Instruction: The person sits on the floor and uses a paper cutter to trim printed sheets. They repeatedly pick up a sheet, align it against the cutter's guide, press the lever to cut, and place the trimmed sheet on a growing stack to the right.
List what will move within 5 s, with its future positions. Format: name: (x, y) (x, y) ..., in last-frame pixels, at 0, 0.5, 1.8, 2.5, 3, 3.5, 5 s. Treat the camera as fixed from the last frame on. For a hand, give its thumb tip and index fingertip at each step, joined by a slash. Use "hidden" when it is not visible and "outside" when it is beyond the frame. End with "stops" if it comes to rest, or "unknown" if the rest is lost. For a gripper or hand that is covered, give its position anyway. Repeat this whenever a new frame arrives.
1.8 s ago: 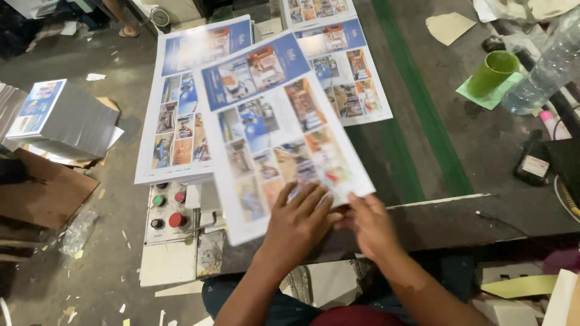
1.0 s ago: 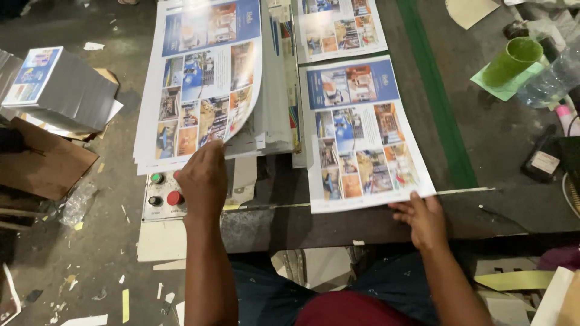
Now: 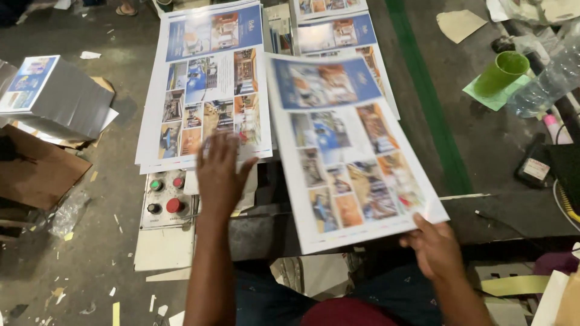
printed brochure sheet: (349, 147) (374, 173) hidden hidden hidden hidden hidden
printed brochure sheet: (210, 83) (215, 91) (347, 154) (351, 156) (317, 22) stops
printed brochure sheet: hidden hidden (202, 112) (196, 86) (195, 71) (268, 132) (329, 107)
printed brochure sheet: hidden hidden hidden hidden hidden (171, 92) (244, 125)
left hand: (256, 161)/(235, 138) (229, 160)/(229, 153) (244, 160)/(219, 134) (198, 133)/(199, 134) (182, 128)/(181, 124) (322, 209)/(318, 192) (276, 201)/(273, 185)
right hand: (417, 217)/(412, 210) (432, 246)/(427, 240) (438, 234)/(434, 221) (409, 228)/(404, 221) (391, 216)/(390, 203) (343, 195)/(336, 183) (367, 213)/(362, 201)

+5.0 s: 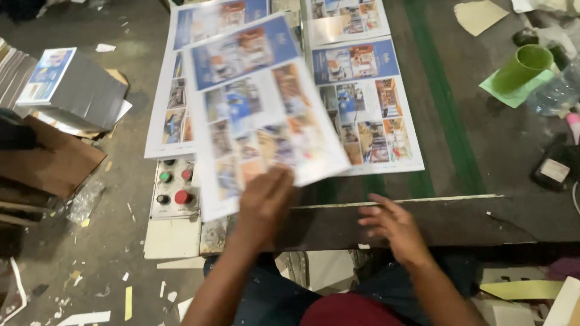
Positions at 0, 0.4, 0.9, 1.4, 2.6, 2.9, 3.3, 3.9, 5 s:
printed brochure sheet: (263, 113) (326, 135) (393, 175) (371, 138) (353, 44) (353, 44) (353, 44) (353, 44) hidden
printed brochure sheet: (179, 86) (179, 86) (179, 86) (216, 65) (383, 175) (381, 177) (370, 137) (372, 90) (372, 90)
printed brochure sheet: hidden hidden hidden hidden (214, 72) (217, 71) (216, 66) (292, 134) (374, 154)
printed brochure sheet: hidden hidden hidden hidden hidden hidden hidden (198, 77) (226, 88)
left hand: (291, 192)/(288, 175) (286, 177)/(284, 160) (243, 148)/(226, 124) (224, 140)/(218, 129) (239, 156)/(227, 129) (223, 140)/(217, 126) (208, 121)/(209, 115) (344, 216)/(345, 197) (234, 142)/(235, 143)
right hand: (380, 208)/(375, 195) (400, 200)/(395, 191) (447, 255)/(441, 247) (409, 204)/(405, 196) (447, 247)/(441, 240) (438, 255)/(432, 248) (416, 200)/(410, 193) (366, 199)/(358, 193) (423, 227)/(418, 220)

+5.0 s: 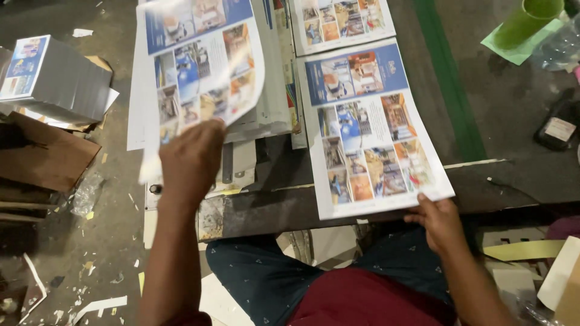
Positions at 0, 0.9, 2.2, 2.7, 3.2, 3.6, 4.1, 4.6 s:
printed brochure sheet: (367, 127) outside outside outside hidden hidden hidden hidden
printed brochure sheet: (201, 68) (313, 124) (346, 14) (346, 14) (346, 14) (346, 14) (346, 14) hidden
printed brochure sheet: hidden (184, 54) (193, 52) (287, 127) (393, 155) (377, 147) outside outside
printed brochure sheet: hidden hidden hidden (185, 54) (185, 54) (185, 60) (216, 105) (305, 131)
left hand: (218, 126)/(219, 128) (257, 149)/(250, 137) (207, 133)/(207, 129) (307, 182)/(301, 173) (220, 134)/(210, 117) (192, 117)/(192, 122) (265, 176)/(262, 169) (287, 173)/(286, 161)
right hand: (420, 196)/(416, 190) (410, 189)/(403, 181) (414, 195)/(415, 183) (370, 182)/(361, 179) (453, 226)/(447, 220) (428, 225)/(421, 217) (407, 190)/(411, 178) (395, 190)/(387, 182)

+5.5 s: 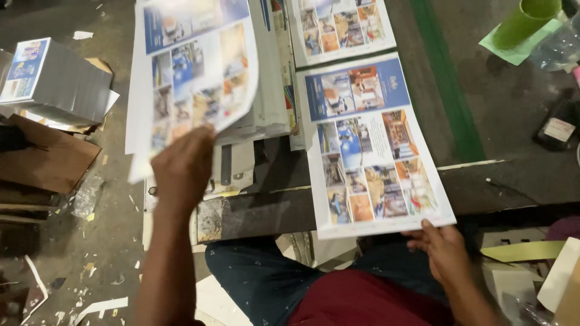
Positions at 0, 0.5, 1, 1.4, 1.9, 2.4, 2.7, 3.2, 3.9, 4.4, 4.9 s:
printed brochure sheet: (370, 145) (314, 7) (314, 7) (314, 7) (314, 7) (314, 7) (314, 7) hidden hidden hidden hidden
printed brochure sheet: (198, 72) (231, 111) (318, 136) (383, 158) (362, 138) (327, 11) stops
printed brochure sheet: hidden (146, 61) (146, 61) (146, 61) (194, 77) (234, 110) (282, 111) (387, 158) (367, 129) (364, 87) (364, 87)
printed brochure sheet: hidden hidden hidden hidden hidden (152, 63) (152, 63) (152, 63) (200, 96) (271, 127) (366, 146)
left hand: (210, 133)/(208, 132) (283, 191)/(282, 183) (265, 156)/(258, 143) (223, 129)/(218, 115) (230, 144)/(230, 142) (291, 191)/(287, 182) (329, 195)/(329, 177) (224, 134)/(214, 113) (244, 156)/(242, 150) (329, 213)/(328, 201) (228, 139)/(207, 108)
right hand: (425, 222)/(419, 215) (398, 201)/(396, 188) (415, 187)/(409, 179) (460, 222)/(457, 206) (429, 213)/(426, 205) (396, 196)/(396, 182) (371, 182)/(362, 177) (455, 225)/(448, 217) (421, 194)/(417, 187) (359, 208)/(352, 190) (441, 210)/(436, 201)

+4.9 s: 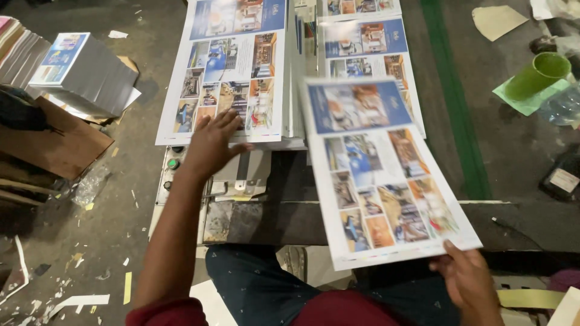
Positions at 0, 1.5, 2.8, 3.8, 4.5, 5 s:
printed brochure sheet: (381, 170) (376, 106) (368, 21) (368, 21) hidden hidden
printed brochure sheet: (228, 65) (241, 73) (390, 153) (359, 17) stops
printed brochure sheet: hidden hidden (235, 79) (261, 83) (395, 157) (374, 119)
left hand: (252, 144)/(237, 114) (231, 132)/(231, 124) (263, 160)/(249, 138) (295, 159)/(296, 144) (254, 152)/(249, 139) (265, 169)/(260, 152)
right hand: (447, 243)/(442, 234) (399, 167)/(414, 148) (430, 219)/(429, 209) (355, 186)/(346, 172) (456, 237)/(455, 227) (419, 179)/(417, 171)

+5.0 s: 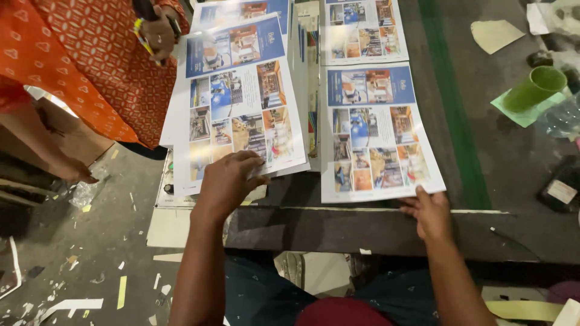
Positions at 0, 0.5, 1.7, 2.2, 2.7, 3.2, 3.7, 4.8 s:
printed brochure sheet: (376, 131) (375, 22) (375, 22) (375, 22) (375, 22) hidden hidden hidden
printed brochure sheet: (240, 101) (267, 94) (380, 152) (383, 46) (383, 46) (383, 46) (383, 46) hidden
printed brochure sheet: hidden (196, 130) (240, 106) (278, 116) (367, 152) (397, 179) (378, 135) (373, 59)
printed brochure sheet: hidden hidden hidden (198, 72) (198, 72) (239, 70) (246, 95) (401, 184)
left hand: (266, 177)/(261, 159) (296, 171)/(297, 156) (259, 165)/(258, 158) (307, 196)/(307, 181) (269, 147)/(253, 124) (246, 136)/(243, 127) (257, 149)/(255, 144) (254, 149)/(238, 125)
right hand: (419, 189)/(417, 180) (378, 204)/(373, 192) (418, 215)/(417, 205) (385, 205)/(382, 190) (432, 222)/(428, 209) (442, 257)/(439, 249) (420, 197)/(418, 189) (457, 263)/(451, 254)

